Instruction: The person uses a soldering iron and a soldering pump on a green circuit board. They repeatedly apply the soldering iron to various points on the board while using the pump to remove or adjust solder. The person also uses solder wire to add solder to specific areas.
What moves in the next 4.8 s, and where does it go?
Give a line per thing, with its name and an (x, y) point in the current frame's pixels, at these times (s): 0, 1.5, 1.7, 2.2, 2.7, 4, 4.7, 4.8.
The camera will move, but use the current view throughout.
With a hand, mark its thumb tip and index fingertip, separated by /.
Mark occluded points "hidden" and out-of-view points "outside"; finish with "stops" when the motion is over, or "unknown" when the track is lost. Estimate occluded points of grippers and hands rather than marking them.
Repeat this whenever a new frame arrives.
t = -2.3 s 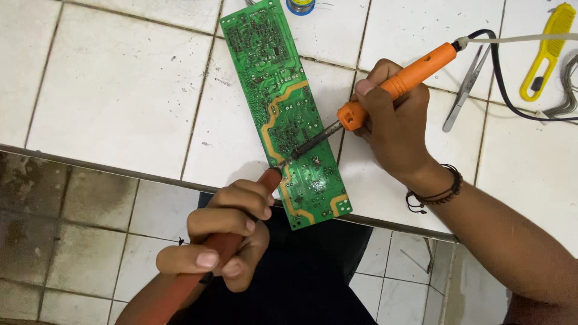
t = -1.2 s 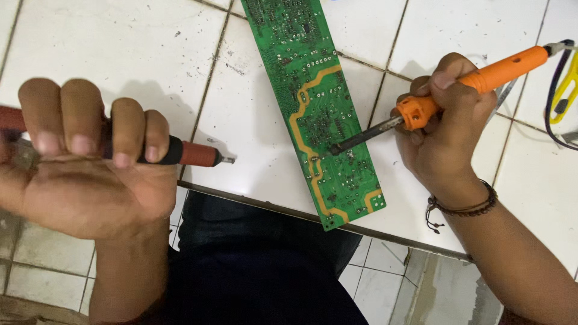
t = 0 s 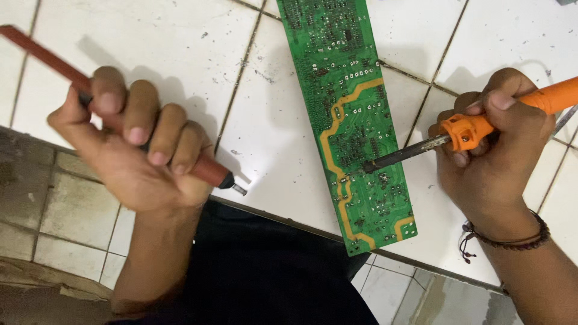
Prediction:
orange soldering iron: (488, 122) (489, 118) (488, 119) (482, 122) (481, 122) (479, 128) (489, 137) (480, 136)
red and black desoldering pump: (126, 124) (131, 126) (131, 128) (133, 134) (140, 138) (278, 324) (301, 311) (305, 312)
left hand: (74, 92)/(112, 122) (4, 146)/(118, 152) (10, 131)/(118, 149) outside/(118, 162) (80, 115)/(119, 146) outside outside outside
right hand: (491, 96)/(492, 118) (481, 101)/(488, 120) (481, 98)/(492, 121) (479, 103)/(496, 129) (474, 103)/(483, 129) (468, 106)/(477, 127) (478, 113)/(487, 142) (468, 114)/(474, 139)

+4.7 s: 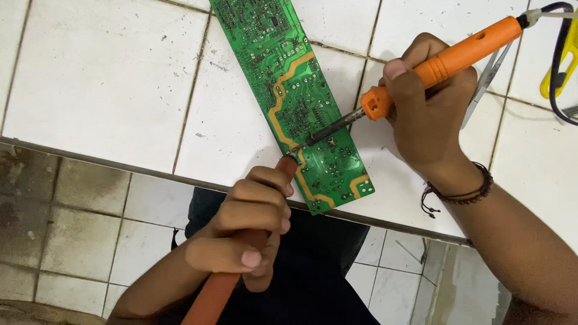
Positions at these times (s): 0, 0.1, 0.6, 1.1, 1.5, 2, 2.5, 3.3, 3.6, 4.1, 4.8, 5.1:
orange soldering iron: (409, 84) (404, 86) (444, 95) (438, 93) (420, 78) (429, 49) (475, 5) (481, 26) (458, 46) (451, 46) (453, 76) (458, 68)
red and black desoldering pump: (248, 239) (252, 241) (286, 165) (138, 115) (142, 142) (172, 110) (218, 90) (263, 13) (267, 10) (280, 22) stops
green circuit board: (291, 90) (291, 90) (291, 90) (291, 90) (291, 90) (291, 90) (315, 92) (341, 54) (340, 59) (349, 51) (350, 45) (352, 45)
left hand: (261, 259)/(252, 261) (255, 268)/(257, 256) (315, 176)/(335, 151) (21, 139)/(113, 130) (58, 114)/(108, 156) (161, 92)/(161, 81) (254, 52)/(255, 45) outside outside (322, 21)/outside (337, 41)/outside (329, 9)/(306, 10)
right hand: (395, 65)/(409, 89) (390, 69)/(401, 90) (455, 75)/(448, 95) (469, 66)/(435, 97) (438, 49)/(430, 73) (461, 17)/(435, 57) (495, 8)/(473, 1) (457, 38)/(453, 14) (524, 15)/(450, 27) (508, 3)/(437, 30) (482, 36)/(462, 60) (491, 25)/(448, 60)

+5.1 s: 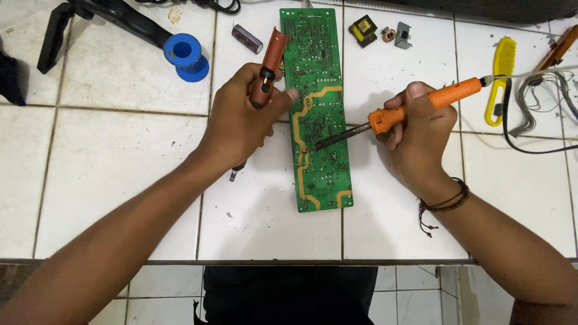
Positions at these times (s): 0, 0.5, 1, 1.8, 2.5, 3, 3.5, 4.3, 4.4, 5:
orange soldering iron: (401, 115) (392, 111) (391, 111) (390, 113) (392, 112) (389, 115) stops
red and black desoldering pump: (258, 105) (258, 105) (258, 106) (258, 106) (256, 101) (222, 86) (247, 187) (255, 176) (255, 174) (258, 172)
left hand: (293, 90)/(275, 91) (278, 87)/(281, 82) (276, 88)/(280, 81) (278, 88)/(280, 82) (264, 78)/(277, 75) (235, 97)/(223, 64) (265, 201)/(242, 180) (274, 188)/(262, 172) (274, 186)/(262, 170) (276, 186)/(267, 170)
right hand: (415, 84)/(392, 109) (402, 78)/(379, 102) (401, 79)/(379, 104) (400, 82)/(379, 104) (401, 81)/(381, 104) (398, 90)/(391, 107) (400, 92)/(388, 114) (397, 95)/(389, 112) (399, 92)/(386, 112) (403, 96)/(391, 105)

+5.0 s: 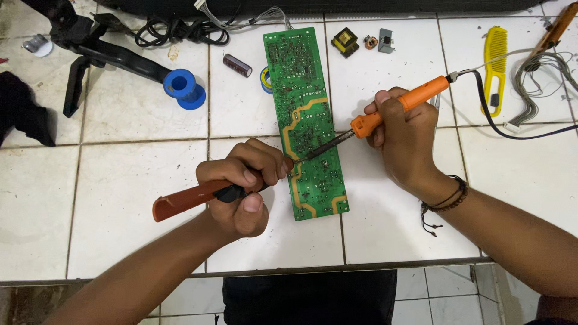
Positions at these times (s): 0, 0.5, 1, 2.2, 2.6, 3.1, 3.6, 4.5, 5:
orange soldering iron: (378, 119) (380, 118) (388, 111) (400, 120) (404, 127) (400, 125) (392, 122) (389, 122) (386, 121)
red and black desoldering pump: (237, 184) (242, 183) (213, 199) (194, 130) (198, 132) (195, 108) (202, 110) (251, 175) (259, 188)
left hand: (254, 195)/(245, 182) (257, 194)/(251, 180) (235, 222)/(220, 194) (180, 118)/(180, 154) (173, 127)/(178, 135) (170, 88)/(187, 101) (206, 115)/(185, 91) (246, 180)/(258, 193) (259, 200)/(275, 205)
right hand: (386, 97)/(376, 107) (386, 92)/(382, 109) (397, 88)/(388, 106) (407, 100)/(404, 115) (412, 108)/(413, 113) (406, 107)/(405, 114) (397, 104)/(393, 114) (399, 102)/(391, 112) (394, 97)/(388, 116)

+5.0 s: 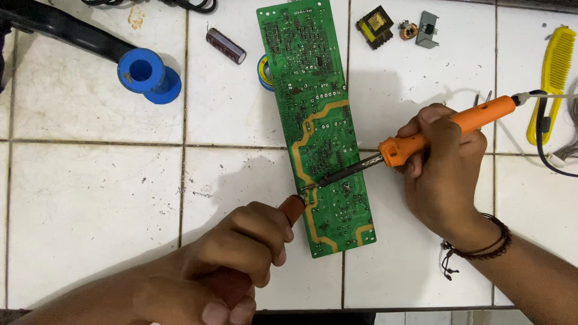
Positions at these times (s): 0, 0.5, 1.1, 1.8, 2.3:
orange soldering iron: (414, 144) (413, 143) (462, 109) (446, 136) (439, 132)
red and black desoldering pump: (244, 266) (247, 262) (160, 313) (145, 250) (150, 245)
left hand: (241, 308)/(264, 284) (246, 283)/(227, 306) outside/(175, 319) (200, 237)/(166, 252) (186, 226)/(170, 239)
right hand: (430, 115)/(418, 139) (428, 112)/(415, 139) (485, 70)/(465, 95) (449, 102)/(448, 118) (440, 100)/(446, 130)

